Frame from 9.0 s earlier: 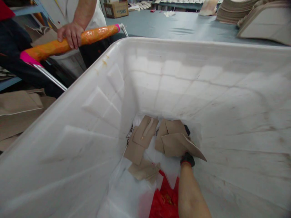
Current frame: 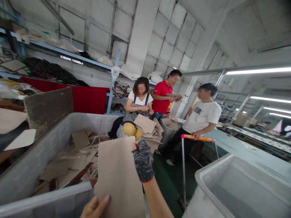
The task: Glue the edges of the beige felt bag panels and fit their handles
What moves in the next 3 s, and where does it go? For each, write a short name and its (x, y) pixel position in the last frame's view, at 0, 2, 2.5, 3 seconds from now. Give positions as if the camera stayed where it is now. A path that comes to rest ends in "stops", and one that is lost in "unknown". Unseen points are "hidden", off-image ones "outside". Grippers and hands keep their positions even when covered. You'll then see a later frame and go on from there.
beige felt bag panel: (119, 179) (116, 173) (112, 184) (112, 190)

